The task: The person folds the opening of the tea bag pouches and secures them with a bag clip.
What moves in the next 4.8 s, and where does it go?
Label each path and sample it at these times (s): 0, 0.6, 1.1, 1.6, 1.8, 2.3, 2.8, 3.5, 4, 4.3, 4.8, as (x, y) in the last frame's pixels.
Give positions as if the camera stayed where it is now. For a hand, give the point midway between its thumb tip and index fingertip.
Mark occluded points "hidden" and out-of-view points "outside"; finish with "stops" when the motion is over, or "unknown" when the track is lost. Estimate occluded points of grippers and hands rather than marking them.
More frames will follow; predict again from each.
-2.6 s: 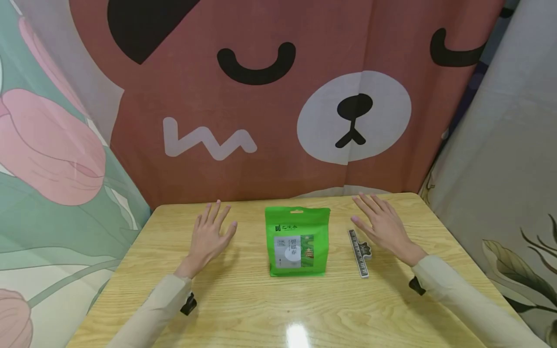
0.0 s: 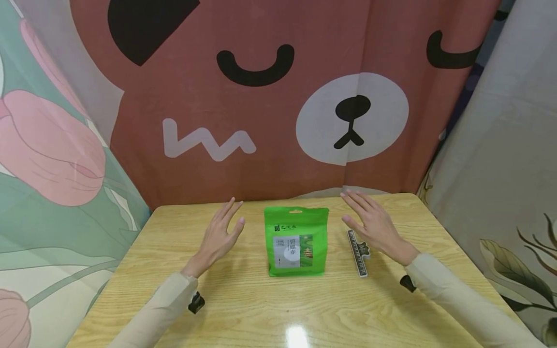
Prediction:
left hand: (245, 211) (248, 211) (251, 211) (253, 210) (254, 209) (256, 207) (259, 205) (265, 205) (266, 206) (267, 206) (273, 206)
right hand: (345, 207) (341, 206) (339, 207) (336, 207) (334, 207) (332, 208) (328, 209) (323, 210) stops

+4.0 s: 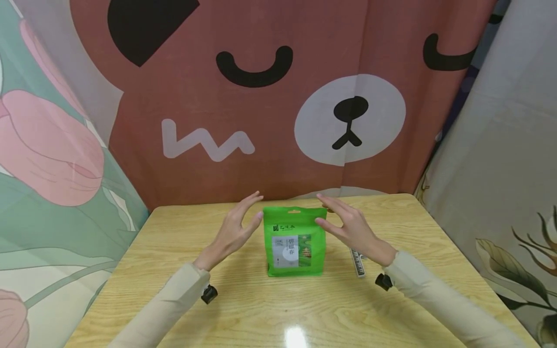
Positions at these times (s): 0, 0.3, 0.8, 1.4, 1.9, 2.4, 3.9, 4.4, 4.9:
left hand: (265, 206) (266, 206) (271, 206) (281, 207) (287, 210) (291, 210) (312, 210) stops

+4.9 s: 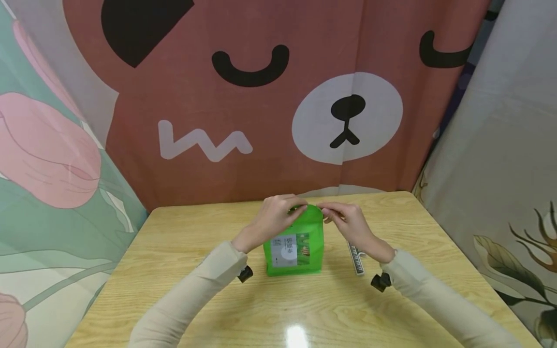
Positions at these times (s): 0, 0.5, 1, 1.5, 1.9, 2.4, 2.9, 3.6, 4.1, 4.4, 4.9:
right hand: (322, 209) (320, 211) (320, 211) (319, 213) (318, 215) (319, 217) (319, 219) (319, 216) (316, 220) stops

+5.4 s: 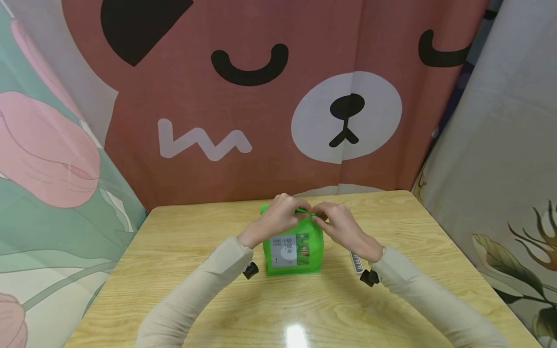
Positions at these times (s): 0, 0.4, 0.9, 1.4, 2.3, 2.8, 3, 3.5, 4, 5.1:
right hand: (312, 217) (312, 218) (313, 219) (312, 219) (313, 221) (315, 221) (317, 222) (318, 223) (320, 224) (325, 225)

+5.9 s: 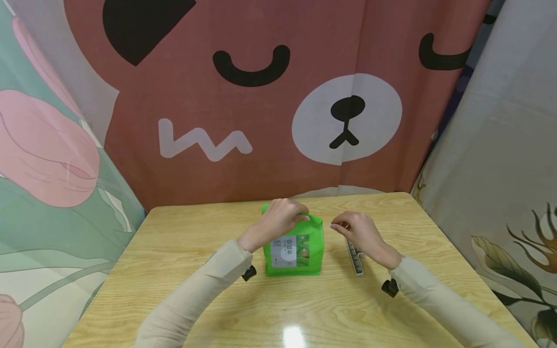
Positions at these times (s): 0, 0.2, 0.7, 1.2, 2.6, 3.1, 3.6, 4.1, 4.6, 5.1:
right hand: (334, 227) (336, 227) (342, 230) (347, 232) (359, 241) (359, 245) (359, 247) (359, 248) (359, 245) (358, 243)

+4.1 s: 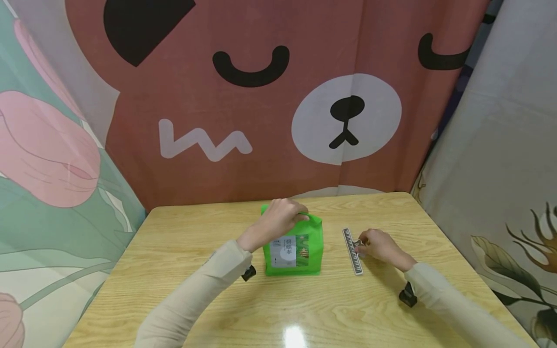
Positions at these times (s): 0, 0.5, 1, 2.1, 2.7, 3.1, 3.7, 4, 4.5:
right hand: (359, 248) (359, 245) (357, 243) (361, 243) (360, 243) (360, 241) (360, 241) (360, 239) (359, 236)

